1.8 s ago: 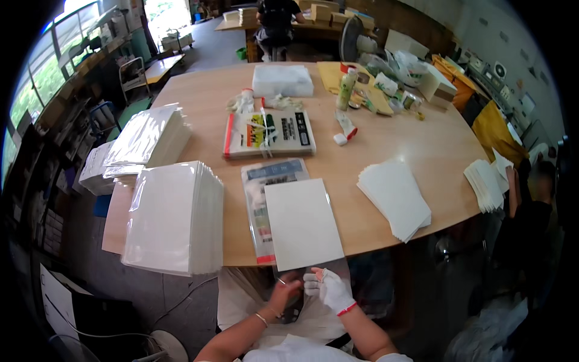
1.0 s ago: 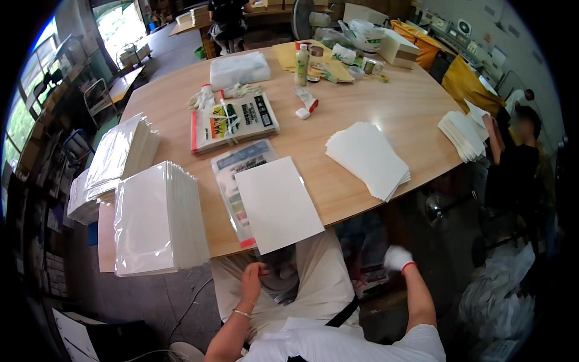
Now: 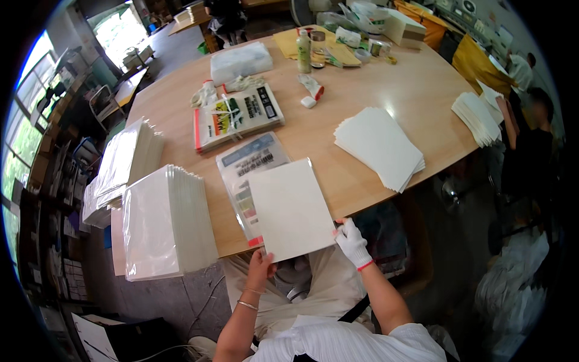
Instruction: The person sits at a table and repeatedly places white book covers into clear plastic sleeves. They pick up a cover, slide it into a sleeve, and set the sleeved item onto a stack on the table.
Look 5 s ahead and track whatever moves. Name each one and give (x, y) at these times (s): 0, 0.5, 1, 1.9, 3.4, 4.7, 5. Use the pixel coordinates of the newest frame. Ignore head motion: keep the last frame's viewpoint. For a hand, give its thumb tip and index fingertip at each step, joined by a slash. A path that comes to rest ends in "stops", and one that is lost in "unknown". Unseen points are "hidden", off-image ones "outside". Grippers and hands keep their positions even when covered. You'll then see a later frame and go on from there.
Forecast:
white cover in clear sleeve: (291, 210) (154, 209) (150, 225) stops
white book cover: hidden hidden (382, 145) (388, 142) (312, 234) (281, 203) (280, 203)
clear plastic sleeve: hidden (262, 190) (262, 189) (268, 181) (274, 191) (281, 206) (279, 207)
left hand: (270, 254)/(270, 253) (131, 267)/(126, 253) (125, 284)/(116, 278) (267, 219)/(266, 213) (310, 234)/(313, 228) (265, 265)/(277, 262) (263, 270)/(258, 259)
right hand: (336, 231)/(338, 225) (210, 242)/(201, 232) (309, 211)/(306, 207) (417, 153)/(414, 159) (353, 258)/(350, 254) (406, 240)/(408, 239) (340, 242)/(338, 235)

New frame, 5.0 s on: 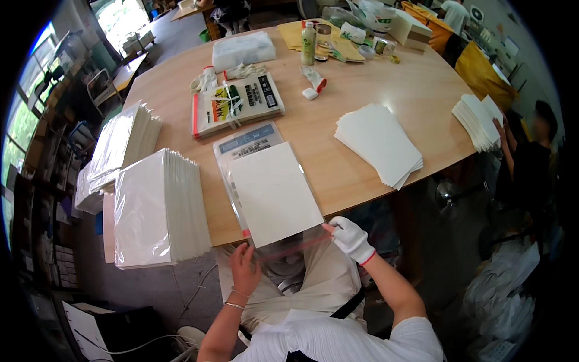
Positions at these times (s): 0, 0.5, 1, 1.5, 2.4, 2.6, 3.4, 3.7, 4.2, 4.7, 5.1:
white book cover: (276, 194) (275, 194) (273, 191) (268, 178) (203, 175) (141, 208) stops
clear plastic sleeve: (276, 197) (274, 195) (272, 193) (267, 178) (201, 176) (140, 209) stops
white book cover: (382, 144) (382, 144) (382, 144) (382, 144) (382, 144) (382, 144) (382, 144) (384, 139) (382, 153) (335, 224) (331, 230)
clear plastic sleeve: hidden hidden hidden hidden hidden (263, 181) (262, 178) (267, 175) (270, 176) (268, 175) (275, 178)
left hand: (257, 262)/(252, 250) (253, 245)/(250, 244) (263, 247)/(257, 240) (244, 216)/(252, 215) (179, 224)/(174, 210) (116, 248)/(114, 235) (265, 240)/(266, 230) (284, 215)/(282, 207) (271, 196)/(271, 193) (264, 202)/(262, 196) (290, 220)/(287, 211)
right hand: (335, 236)/(333, 229) (326, 217)/(329, 215) (324, 225)/(325, 226) (319, 203)/(317, 210) (265, 185)/(258, 173) (176, 222)/(170, 215) (396, 189)/(398, 180) (404, 174)/(404, 171) (412, 177)/(410, 171) (373, 247)/(367, 237) (363, 256)/(359, 252)

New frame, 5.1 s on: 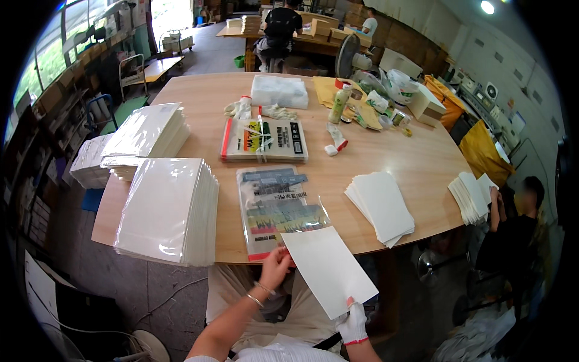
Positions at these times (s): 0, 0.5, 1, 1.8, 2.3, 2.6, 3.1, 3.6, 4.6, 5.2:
white book cover: (328, 270) (297, 234) (296, 226) (297, 227) (295, 235) (290, 240) (155, 207) stops
clear plastic sleeve: (288, 215) (297, 237) (295, 229) (296, 227) (294, 236) (290, 240) (155, 207) stops
white book cover: (384, 206) (384, 206) (384, 206) (384, 206) (384, 206) (384, 206) (384, 206) (384, 203) (337, 253) (314, 266)
clear plastic sleeve: hidden (258, 186) (258, 186) (258, 186) (258, 186) (258, 186) (258, 186) (258, 186) (269, 207) (272, 203)
left hand: (290, 255)/(289, 247) (304, 284)/(305, 279) (270, 278)/(279, 280) (267, 279)/(270, 271) (259, 270)/(259, 274) (263, 265)/(261, 261) (113, 236)/(112, 223) (149, 272)/(146, 264) (255, 231)/(256, 227) (258, 232)/(260, 232)
right hand: (351, 298)/(348, 294) (317, 272)/(312, 271) (284, 283)/(285, 279) (336, 272)/(336, 265) (329, 261)/(335, 262) (314, 272)/(315, 263) (185, 244)/(184, 245) (375, 245)/(379, 238) (384, 265)/(376, 257) (343, 292)/(342, 281)

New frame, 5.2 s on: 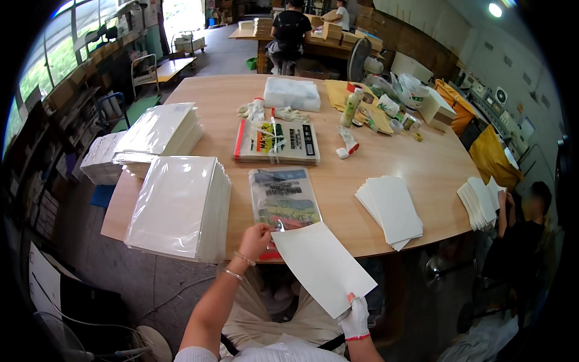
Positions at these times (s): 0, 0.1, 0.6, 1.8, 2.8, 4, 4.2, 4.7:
white book cover: (324, 267) (328, 268) (315, 246) (306, 231) (303, 241) (169, 204) stops
clear plastic sleeve: (286, 204) (287, 206) (314, 243) (306, 231) (303, 241) (169, 204) stops
clear plastic sleeve: hidden hidden (274, 187) (274, 187) (274, 187) (274, 187) (274, 187) (289, 209)
left hand: (271, 231)/(272, 231) (281, 244)/(281, 238) (316, 287)/(315, 280) (270, 280)/(269, 271) (278, 264)/(274, 260) (230, 262)/(233, 259) (262, 254)/(270, 243) (275, 237)/(274, 234)
right hand: (351, 293)/(351, 282) (353, 294)/(353, 284) (331, 281)/(329, 279) (379, 310)/(380, 306) (327, 275)/(329, 265) (397, 244)/(404, 236) (408, 231)/(405, 231) (410, 242)/(409, 236)

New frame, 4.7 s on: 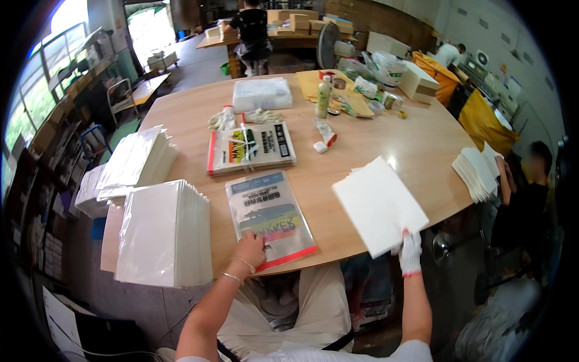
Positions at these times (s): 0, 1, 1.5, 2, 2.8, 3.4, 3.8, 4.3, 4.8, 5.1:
white book cover: (380, 206) (314, 265) (312, 271) (295, 233) (294, 234) (292, 240) (293, 248) (145, 235) (151, 233) (151, 233)
clear plastic sleeve: (270, 217) (263, 211) (277, 221) (295, 235) (294, 236) (292, 240) (293, 248) (145, 235) (151, 233) (151, 233)
left hand: (261, 247)/(260, 244) (255, 239)/(258, 241) (300, 278)/(309, 271) (291, 287)/(291, 281) (269, 290)/(270, 285) (267, 279)/(264, 282) (268, 277)/(267, 273) (117, 269)/(112, 255) (126, 288)/(118, 278) (252, 271)/(252, 261)
right hand: (405, 230)/(404, 224) (349, 290)/(346, 283) (341, 300)/(339, 299) (319, 279)/(313, 277) (393, 280)/(397, 279) (334, 263)/(338, 264) (325, 278)/(324, 269) (173, 268)/(171, 261) (385, 283)/(389, 278) (383, 237)/(389, 231)

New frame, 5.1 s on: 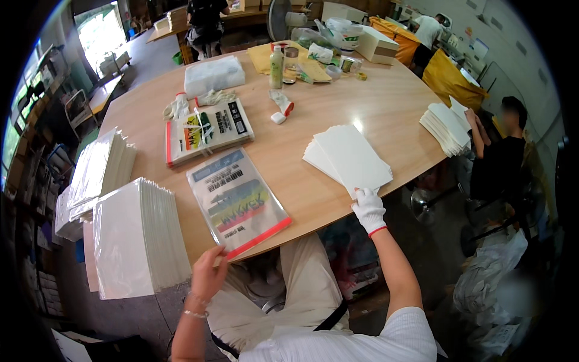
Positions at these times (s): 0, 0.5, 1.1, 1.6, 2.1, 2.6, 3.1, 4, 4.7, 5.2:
white book cover: (353, 160) (350, 153) (289, 247) (293, 243) (283, 239) (264, 212) (265, 214) (264, 223) (120, 240) (123, 242)
clear plastic sleeve: (238, 202) (236, 202) (229, 196) (230, 195) (277, 226) (265, 215) (265, 216) (264, 223) (120, 240) (123, 242)
left hand: (225, 261)/(223, 250) (230, 234)/(228, 229) (221, 229)/(217, 223) (236, 237)/(229, 229) (290, 263)/(290, 254) (258, 273)/(268, 271) (253, 279)/(255, 276) (241, 260)/(245, 260) (100, 283)/(92, 272) (160, 305)/(160, 302)
right hand: (355, 200)/(360, 193) (379, 164)/(379, 171) (336, 257)/(328, 251) (331, 261)/(326, 252) (312, 264)/(308, 262) (269, 275)/(270, 271) (372, 246)/(373, 249) (305, 240)/(307, 236) (153, 269)/(154, 265) (371, 206)/(373, 196)

